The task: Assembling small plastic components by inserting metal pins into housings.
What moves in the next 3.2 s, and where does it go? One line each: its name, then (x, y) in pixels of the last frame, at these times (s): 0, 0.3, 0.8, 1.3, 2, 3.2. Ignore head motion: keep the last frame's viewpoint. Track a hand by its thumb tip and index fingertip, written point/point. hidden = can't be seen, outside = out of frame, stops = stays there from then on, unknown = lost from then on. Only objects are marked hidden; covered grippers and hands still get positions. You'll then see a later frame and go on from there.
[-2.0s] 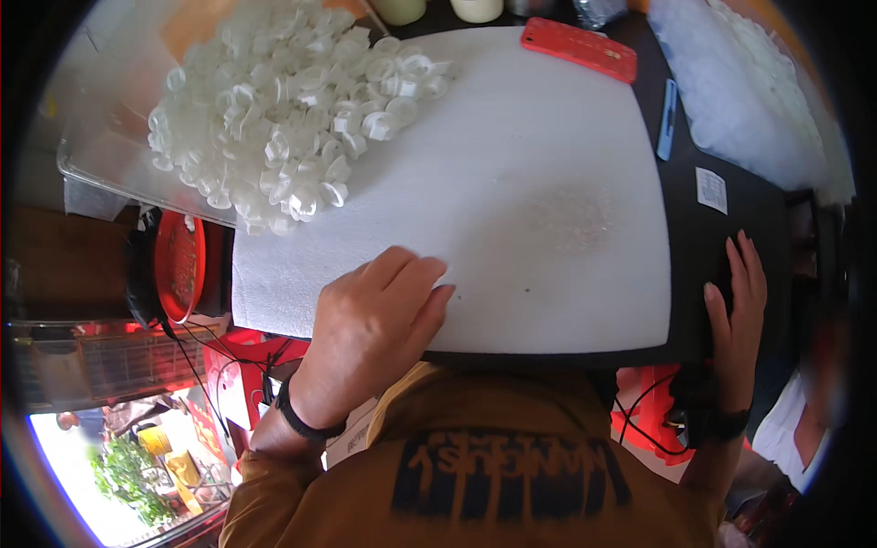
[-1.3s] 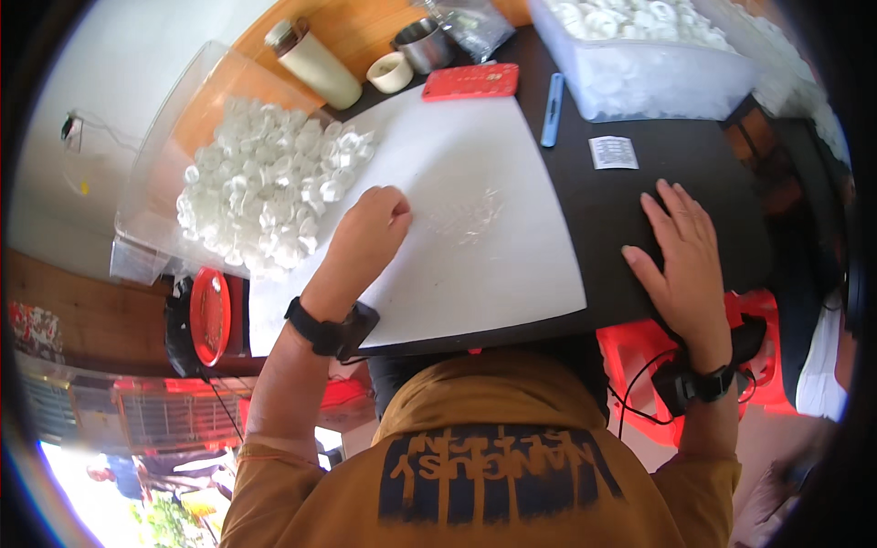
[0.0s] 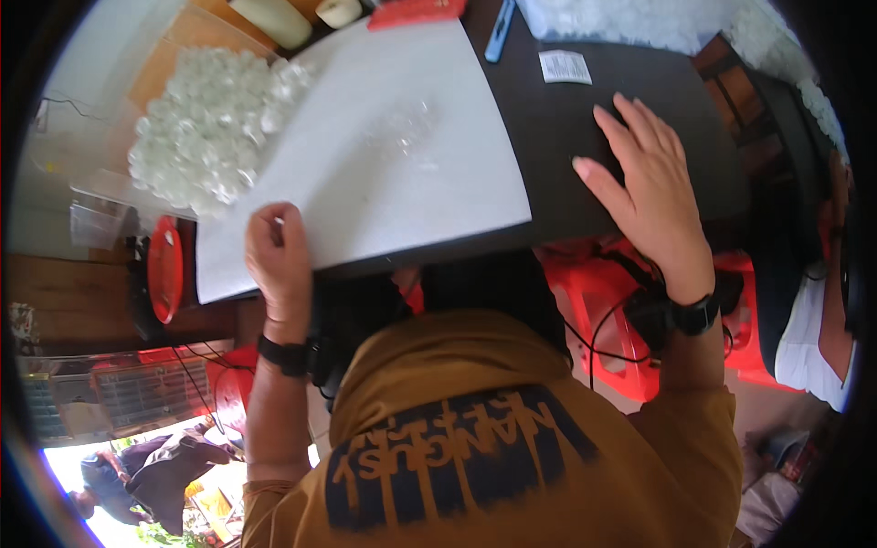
white plastic housing: hidden hidden hidden hidden (247, 186) (357, 167)
left hand: (287, 210)/(286, 208) (296, 201)/(291, 200) (310, 201)/(307, 194) (306, 222)/(300, 220) (252, 232)/(257, 224) (309, 231)/(302, 214)
right hand: (590, 162)/(612, 115) (589, 165)/(614, 116) (593, 160)/(612, 113) (610, 163)/(615, 118) (256, 179)/(253, 179) (362, 143)/(356, 145)

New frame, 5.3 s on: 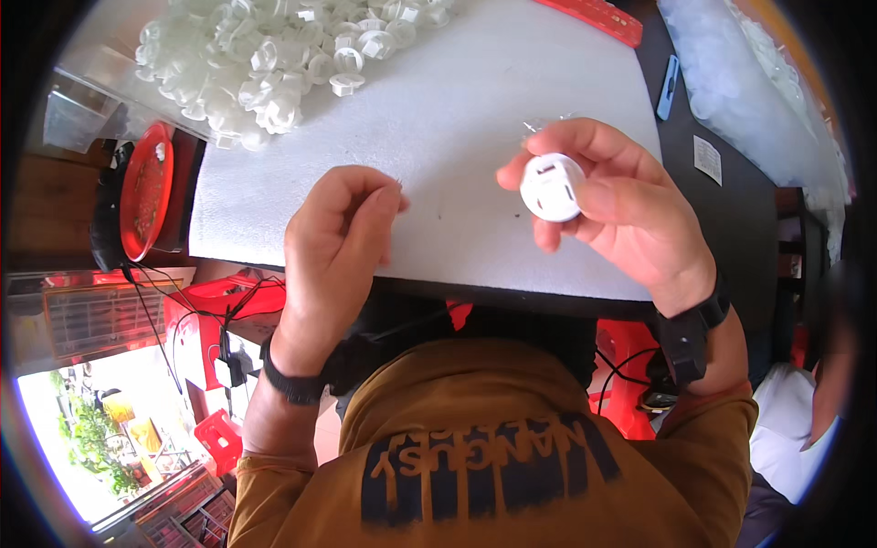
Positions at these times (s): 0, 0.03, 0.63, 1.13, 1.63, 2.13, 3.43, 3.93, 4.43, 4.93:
white plastic housing: (552, 188) (553, 188) (554, 177) (553, 173) (547, 176) (549, 184) (541, 189) (540, 188) (531, 204) (529, 193)
clear LED with two metal pins: hidden hidden (478, 230) (491, 199) (517, 198) (530, 203) (529, 209) (523, 209) (517, 219) (506, 218)
left hand: (385, 196)/(390, 192) (382, 201)/(390, 199) (459, 224)/(468, 210) (459, 208)/(472, 203) (488, 215)/(498, 195) (501, 224)/(509, 199) (494, 234)/(502, 200) (493, 231)/(504, 201) (494, 241)/(496, 212) (479, 240)/(479, 224)
right hand: (583, 183)/(524, 135) (590, 187)/(529, 136) (608, 155)/(565, 140) (584, 166)/(548, 126) (594, 172)/(576, 160) (592, 186)/(586, 180) (580, 203)/(581, 191) (576, 213)/(579, 200) (548, 244)/(550, 234) (556, 230)/(542, 202)

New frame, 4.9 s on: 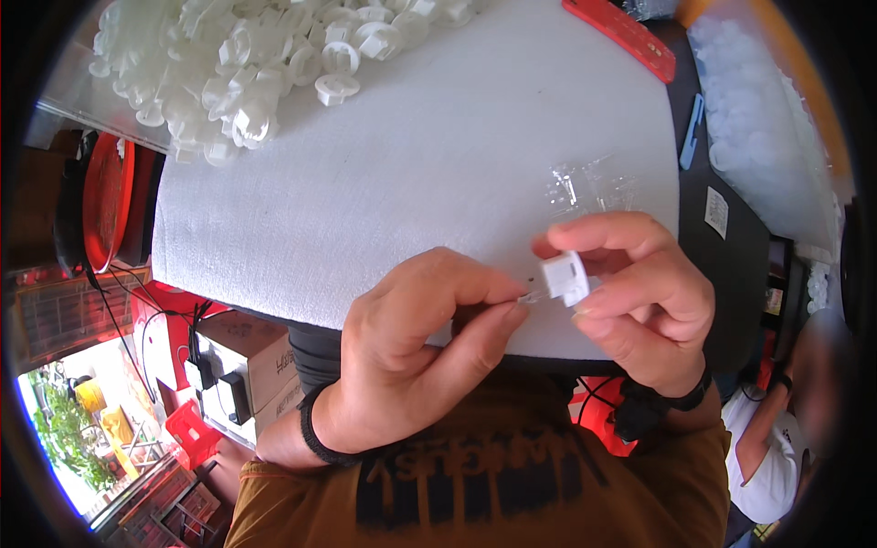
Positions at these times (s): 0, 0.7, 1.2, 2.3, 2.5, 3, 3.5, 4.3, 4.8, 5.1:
white plastic housing: (566, 278) (546, 306) hidden hidden hidden hidden hidden hidden hidden hidden
white plastic housing: hidden hidden hidden (413, 55) (549, 88) (673, 231) (666, 243) (665, 239) (616, 237) (560, 226)
clear LED with two metal pins: (532, 293) (528, 313) hidden hidden hidden hidden hidden hidden hidden hidden
clear LED with two metal pins: hidden hidden hidden hidden hidden hidden hidden (494, 236) (501, 264) (495, 264)
left hand: (498, 314)/(501, 297) (504, 315)/(514, 298) (418, 303)/(421, 282) (460, 319)/(469, 303) (453, 314)/(467, 295) (518, 262)/(538, 234) (528, 221)/(539, 211) (472, 248)/(472, 236) (474, 289)/(477, 257) (463, 275)/(464, 255)
right hand: (586, 319)/(583, 300) (555, 331)/(550, 295) unknown

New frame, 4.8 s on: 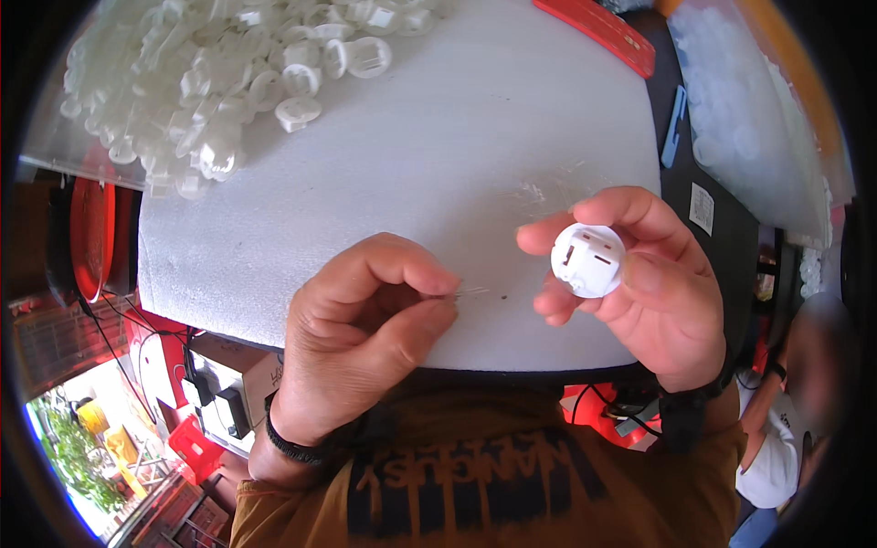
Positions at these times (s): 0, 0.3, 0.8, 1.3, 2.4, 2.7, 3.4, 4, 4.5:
white plastic housing: (588, 260) (527, 253) (539, 252) (541, 274) (541, 278) (536, 278) (522, 285) (521, 286) (511, 309)
clear LED with two metal pins: (469, 292) (460, 296) (483, 283) (502, 302) (518, 301) (516, 300) (495, 311) (507, 309) (488, 324)
left hand: (444, 316)/(443, 288) (429, 307)/(429, 288) (454, 305)/(455, 277) (469, 316)/(474, 291) (481, 320)/(485, 303) (477, 317)/(489, 302) (469, 328)/(469, 306) (490, 319)/(492, 302) (476, 326)/(485, 308)
right hand: (633, 252)/(572, 196) (578, 246)/(511, 190) (581, 262)/(516, 193) (588, 224)/(498, 244) (579, 269)/(524, 233) (565, 254)/(522, 240) (546, 270)/(510, 255) (536, 327)/(516, 249) (506, 369)/(498, 270)

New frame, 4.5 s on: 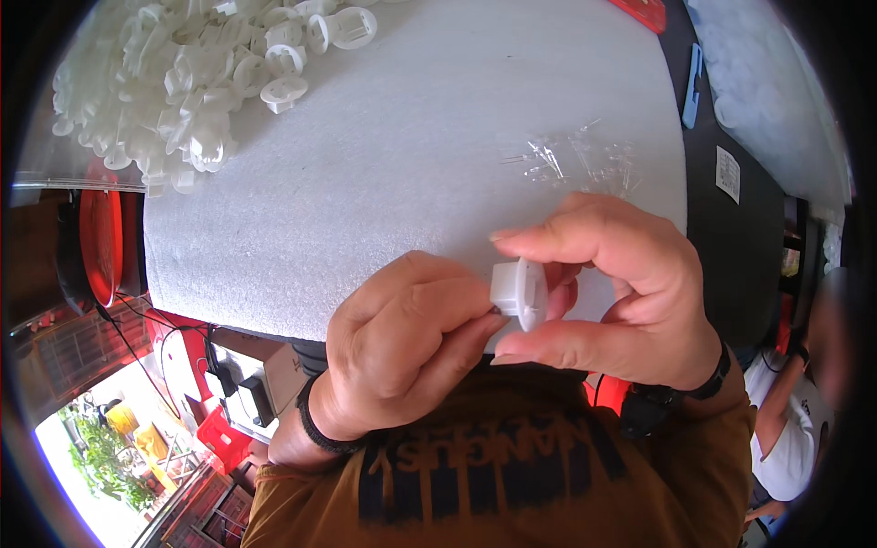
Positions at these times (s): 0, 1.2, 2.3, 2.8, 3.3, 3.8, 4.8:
white plastic housing: hidden hidden (656, 237) (675, 246) (658, 243) (664, 256) (526, 274)
clear LED with two metal pins: hidden hidden hidden hidden hidden (513, 270) (501, 294)
left hand: (485, 310)/(491, 292) (507, 313)/(514, 294) (470, 298)/(495, 268) (496, 178)/(504, 161) (496, 168)/(501, 155) (485, 277)/(487, 245) (447, 304)/(466, 281)
right hand: (516, 359)/(501, 248) (417, 54)/outside (698, 240)/(627, 191) (715, 248)/(639, 207) (684, 238)/(621, 205) (694, 271)/(631, 200) (558, 290)/(503, 213)

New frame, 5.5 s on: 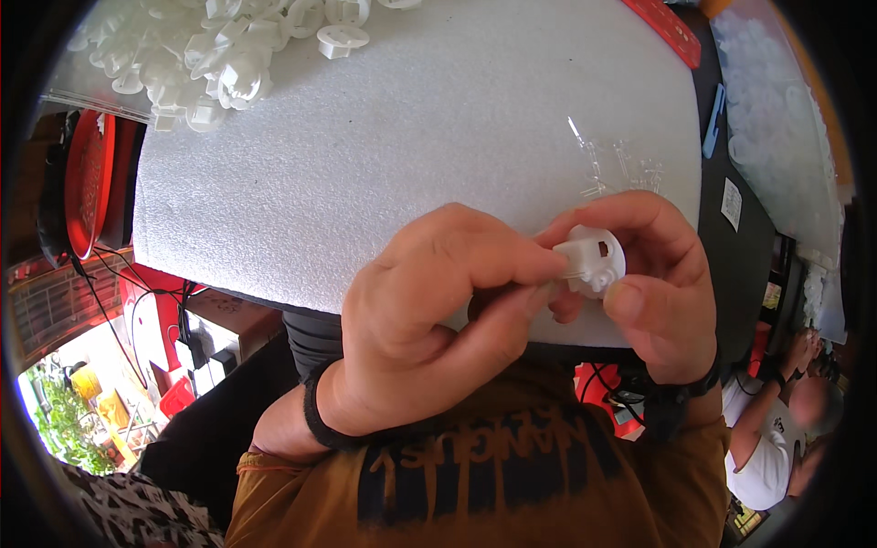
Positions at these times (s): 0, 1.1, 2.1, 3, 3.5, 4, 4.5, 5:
white plastic housing: (591, 260) (588, 257) (564, 275) (541, 272) hidden hidden hidden hidden
white plastic housing: outside outside outside outside outside outside outside (705, 201)
clear LED with two metal pins: (567, 277) (561, 274) (546, 286) hidden hidden hidden hidden hidden
left hand: (522, 288)/(543, 261) (512, 283)/(538, 261) (519, 292)/(524, 280) (491, 281)/(494, 279) (535, 283)/(535, 274) (534, 293)/(535, 281) (519, 292)/(532, 279) (528, 277)/(538, 263)
right hand: (624, 289)/(571, 207) (599, 318)/(588, 214) (578, 324)/(564, 235) (546, 305)/(546, 244) unknown

